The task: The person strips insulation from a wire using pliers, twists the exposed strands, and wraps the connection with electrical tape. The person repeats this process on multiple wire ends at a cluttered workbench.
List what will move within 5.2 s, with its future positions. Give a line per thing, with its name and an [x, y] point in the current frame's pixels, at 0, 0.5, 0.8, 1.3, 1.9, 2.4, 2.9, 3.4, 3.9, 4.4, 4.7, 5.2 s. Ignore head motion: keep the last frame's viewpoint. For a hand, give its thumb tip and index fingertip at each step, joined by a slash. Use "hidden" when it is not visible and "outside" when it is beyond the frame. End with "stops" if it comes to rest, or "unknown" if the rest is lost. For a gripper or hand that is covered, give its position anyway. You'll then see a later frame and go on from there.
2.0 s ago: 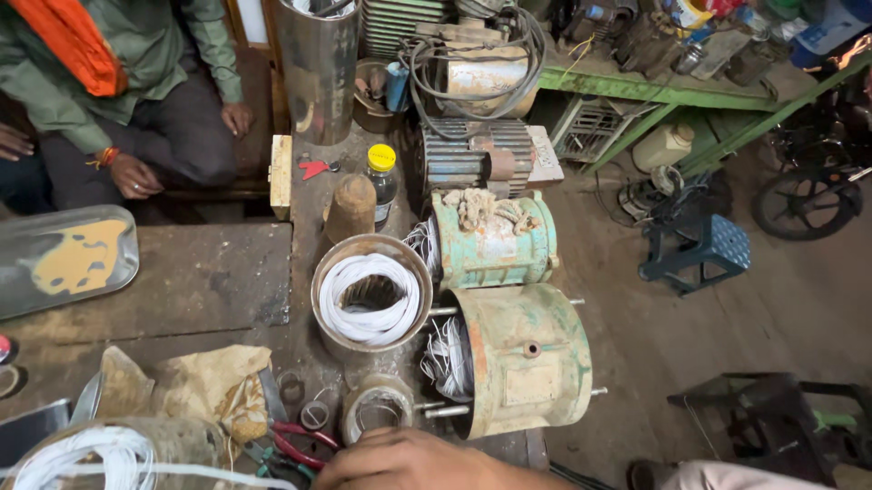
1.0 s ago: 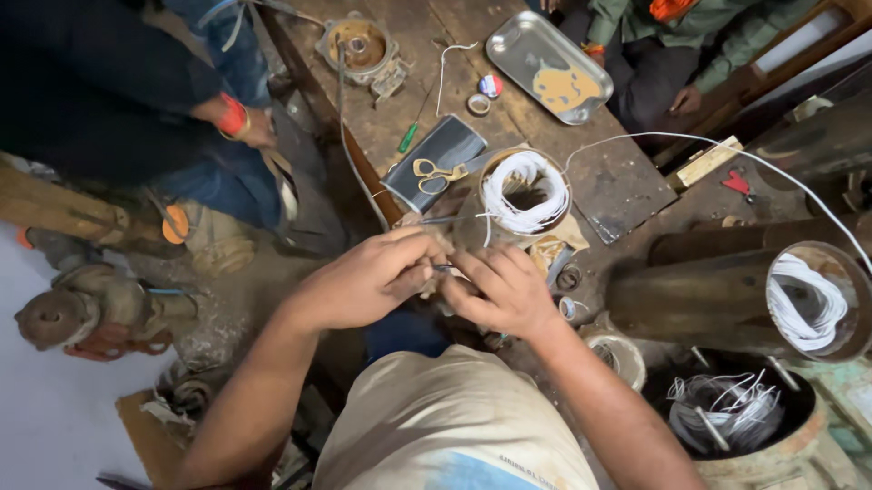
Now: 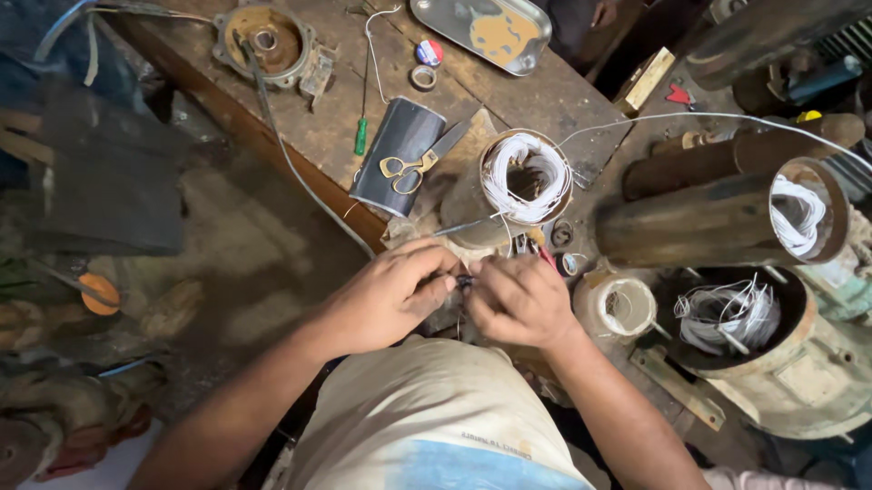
grey cable with spliced wire ends: [334, 218] [312, 222] [314, 210] [298, 221] [295, 225] [295, 220] [289, 228] [298, 228] [295, 231] [309, 226] [301, 226] [301, 229]
black rubber tape strip: [465, 280] [460, 258] [447, 245] [439, 285] [450, 258] [439, 345] [451, 258] [431, 351] [443, 255] [451, 277] [453, 265] [439, 300]
left hand: [455, 284]/[458, 269] [459, 300]/[460, 266] [445, 291]/[448, 278] [426, 295]/[434, 286] [443, 305]/[442, 273] [418, 288]/[431, 273] [440, 302]/[442, 288] [413, 301]/[429, 284] [441, 296]/[440, 282] [426, 303]/[430, 287] [450, 302]/[454, 280] [425, 292]/[436, 274]
right hand: [473, 285]/[469, 290] [452, 248]/[474, 243] [477, 292]/[470, 267] [465, 307]/[443, 292] [454, 254]/[455, 233] [450, 299]/[442, 307] [464, 265]/[470, 243] [446, 312]/[435, 311] [466, 271]/[463, 244] [463, 277]/[464, 266] [454, 251]/[472, 239] [454, 301]/[448, 302]

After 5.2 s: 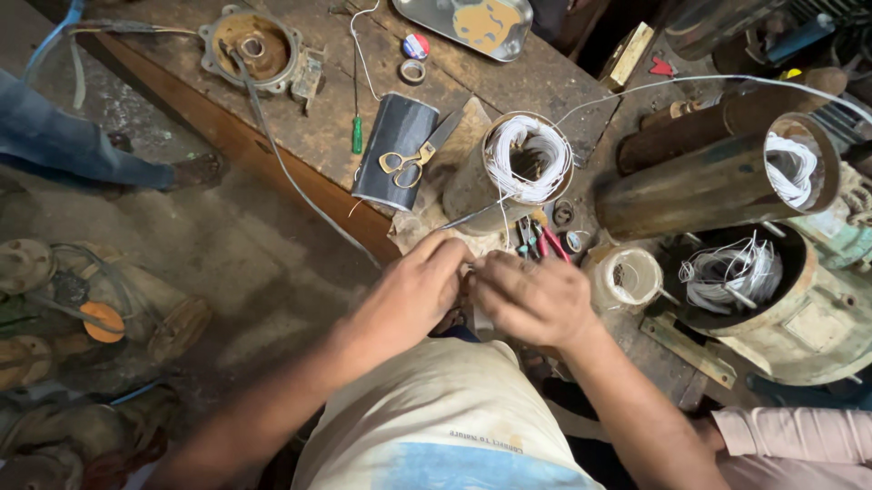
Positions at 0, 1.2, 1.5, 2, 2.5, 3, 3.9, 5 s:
grey cable with spliced wire ends: [330, 222] [372, 228] [393, 240] [400, 250] [383, 223] [376, 222] [383, 227] [388, 223]
black rubber tape strip: [470, 279] [499, 253] [516, 234] [524, 265] [517, 297] [502, 246] stops
left hand: [455, 273]/[464, 255] [491, 286]/[494, 264] [520, 279]/[514, 265] [513, 294]/[513, 278] [515, 279]/[506, 264] [496, 281]/[492, 271] [494, 289]/[497, 266] [505, 281]/[509, 263]
right hand: [484, 278]/[481, 279] [495, 231]/[504, 218] [541, 256]/[541, 232] [542, 255]/[541, 245] [536, 262]/[535, 241] [511, 232]/[510, 220] [515, 236]/[513, 225] [506, 228]/[507, 217]

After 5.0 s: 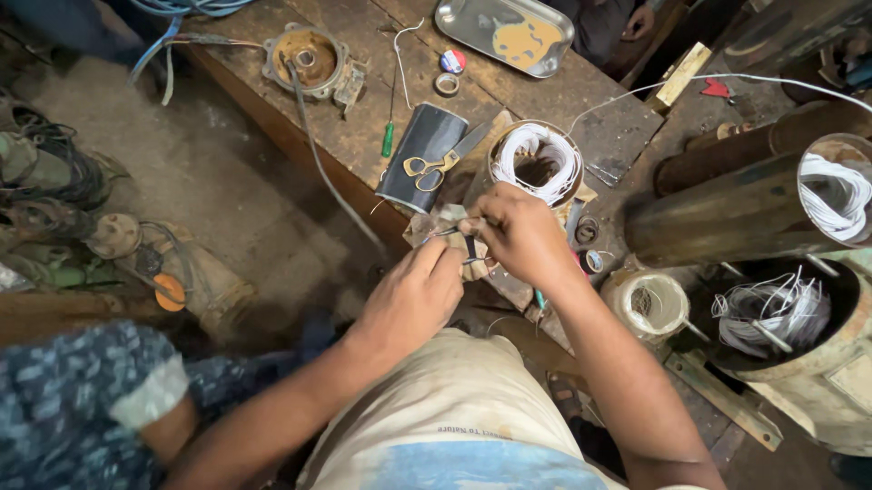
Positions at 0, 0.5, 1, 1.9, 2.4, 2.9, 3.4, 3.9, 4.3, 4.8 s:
grey cable with spliced wire ends: [345, 206] [351, 190] [344, 199] [346, 197] [354, 191] [341, 195] [353, 190] [340, 185] [346, 190] [340, 195]
black rubber tape strip: [470, 245] [464, 256] [471, 227] [470, 239] [470, 253] [469, 239] hidden hidden hidden hidden
small clear tape roll: hidden hidden hidden hidden hidden hidden hidden [496, 299] [473, 257] [475, 249]
left hand: [458, 275]/[461, 256] [454, 259]/[462, 244] [472, 260]/[467, 229] [463, 265]/[462, 246] [463, 264]/[468, 251] [463, 261]/[463, 239] [477, 254]/[466, 245] [460, 240]/[452, 232] [453, 253]/[460, 236] [469, 254]/[469, 224]
right hand: [474, 226]/[476, 215] [479, 272]/[471, 269] [472, 215]/[473, 202] [478, 228]/[472, 211] [482, 268]/[481, 259] [469, 225]/[477, 211] [470, 273]/[476, 261] [497, 312]/[497, 291] [486, 273]/[476, 252] [477, 226]/[475, 212]

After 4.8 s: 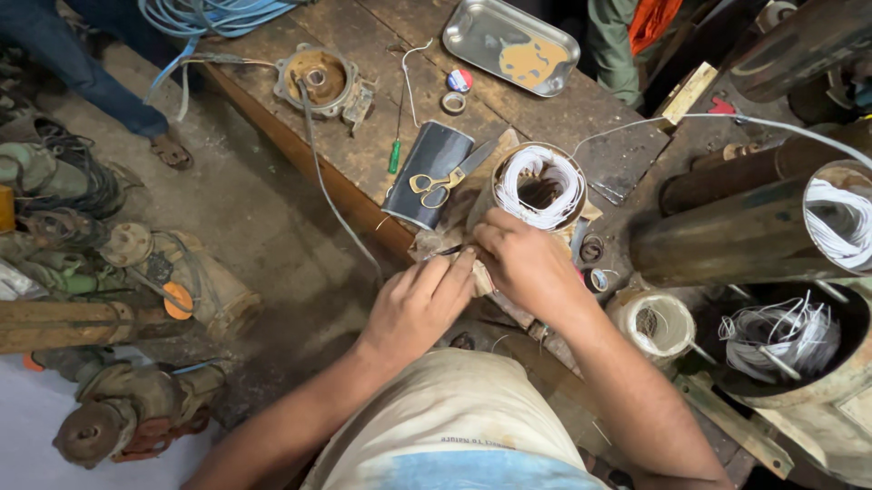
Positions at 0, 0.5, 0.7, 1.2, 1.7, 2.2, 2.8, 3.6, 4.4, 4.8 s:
grey cable with spliced wire ends: [343, 225] [346, 210] [346, 211] [357, 209] [361, 215] [361, 213] [356, 213] [360, 215] [356, 215] [352, 214]
small clear tape roll: [476, 278] [478, 270] [504, 248] [493, 243] [528, 204] [476, 258] [485, 247] [484, 248] [507, 253] [487, 260]
left hand: [470, 283]/[470, 254] [455, 277]/[464, 265] [455, 280]/[460, 261] [474, 270]/[472, 261] [471, 287]/[476, 270] [466, 277]/[461, 260] [480, 283]/[479, 268] [474, 286]/[475, 268] stops
right hand: [478, 254]/[477, 240] [478, 278]/[476, 267] [495, 255]/[492, 244] [499, 270]/[489, 246] [525, 225]/[525, 220] [483, 276]/[481, 253] [488, 255]/[488, 240] [495, 263]/[488, 239] [512, 264]/[505, 251] [485, 278]/[488, 265]

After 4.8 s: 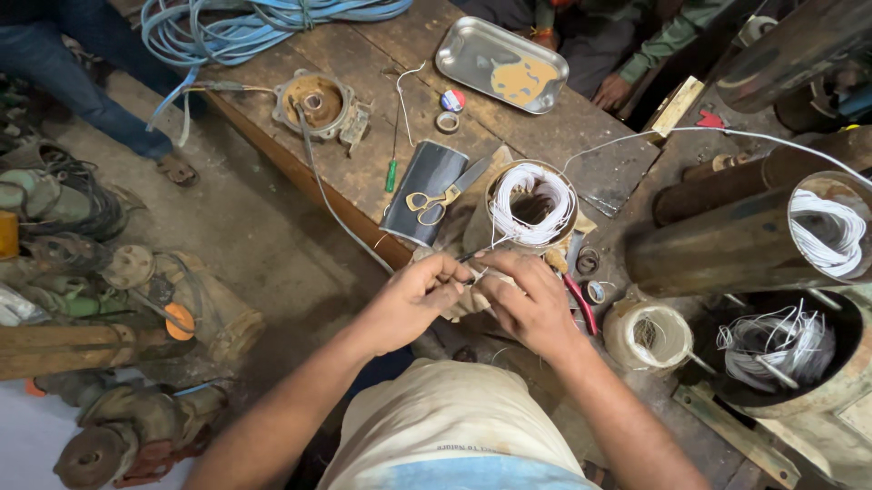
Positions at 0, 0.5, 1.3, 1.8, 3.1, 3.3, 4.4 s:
grey cable with spliced wire ends: [349, 234] [351, 232] [369, 257] [364, 262] [321, 204] [312, 204] [288, 225]
black electrical tape roll: [595, 291] [595, 291] [595, 291] [595, 291] [587, 289] [586, 288] [454, 335]
left hand: [457, 291]/[464, 281] [460, 290]/[462, 277] [491, 302]/[486, 292] [491, 287]/[473, 293] [400, 300]/[396, 285] [381, 294]/[386, 288] [387, 328]/[391, 304]
right hand: [479, 294]/[481, 282] [487, 276]/[486, 265] [488, 301]/[484, 308] [517, 372]/[523, 387] [577, 272]/[583, 270] [560, 276]/[574, 271] [412, 347]/[417, 343]

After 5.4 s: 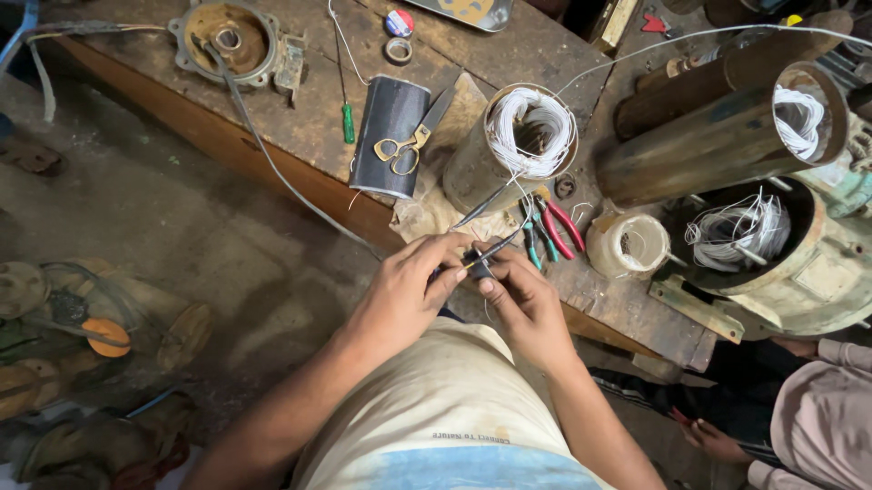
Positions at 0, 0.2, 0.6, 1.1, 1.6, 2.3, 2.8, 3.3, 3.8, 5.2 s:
grey cable with spliced wire ends: [320, 214] [316, 211] [316, 209] [313, 212] [322, 206] [298, 204] [285, 203] [311, 216] [339, 236] [393, 217]
black electrical tape roll: [478, 265] [474, 268] [485, 276] [469, 233] [486, 273] [466, 219] [498, 237] [501, 225] [491, 221] [546, 226]
left hand: [460, 271]/[466, 237] [457, 270]/[466, 237] [442, 274]/[460, 257] [466, 254]/[460, 250] [462, 260]/[457, 251] [475, 242]/[468, 230] [475, 257]/[469, 240] [483, 257]/[481, 239] [509, 241]/[486, 236] [540, 244]/[526, 234]
right hand: [481, 281]/[481, 280] [479, 289]/[480, 283] [493, 318]/[482, 287] [503, 267]/[510, 255] [500, 272]/[504, 285] [496, 259]/[486, 237] [522, 248]/[501, 238] [517, 249]/[510, 231] [529, 243]/[513, 210] [542, 249]/[535, 239]

